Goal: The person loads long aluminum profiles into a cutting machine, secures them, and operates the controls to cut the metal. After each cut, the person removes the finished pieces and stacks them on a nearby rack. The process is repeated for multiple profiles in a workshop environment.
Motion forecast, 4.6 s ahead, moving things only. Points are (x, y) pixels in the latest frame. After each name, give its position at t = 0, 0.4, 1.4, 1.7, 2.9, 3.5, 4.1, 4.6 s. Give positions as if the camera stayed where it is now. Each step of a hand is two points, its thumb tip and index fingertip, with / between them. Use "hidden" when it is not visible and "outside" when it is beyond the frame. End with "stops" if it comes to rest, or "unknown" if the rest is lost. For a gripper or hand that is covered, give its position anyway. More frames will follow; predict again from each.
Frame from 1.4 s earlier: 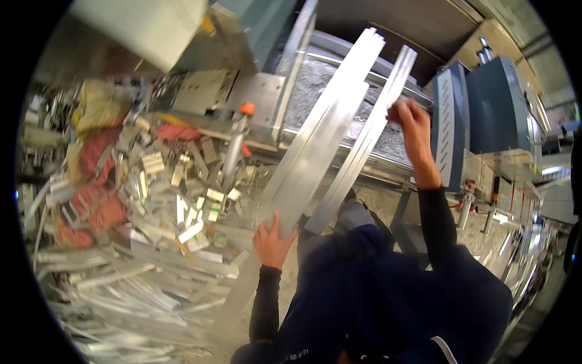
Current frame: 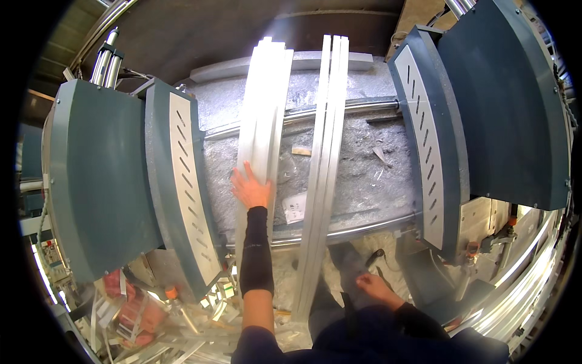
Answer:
wide bundle of aluminum profiles: (260, 153) (259, 156) (268, 267) stops
left hand: (268, 182)/(245, 162) (265, 182)/(240, 163) (283, 335)/(278, 332) (308, 343)/(306, 341) outside outside/(321, 363) (346, 363)/(347, 358) outside
right hand: (358, 282)/(359, 281) (367, 279)/(368, 279) (442, 324)/(451, 317) (436, 321)/(444, 312) (475, 284)/(483, 269) (476, 279)/(482, 266) (478, 282)/(479, 274) (467, 272)/(473, 263)

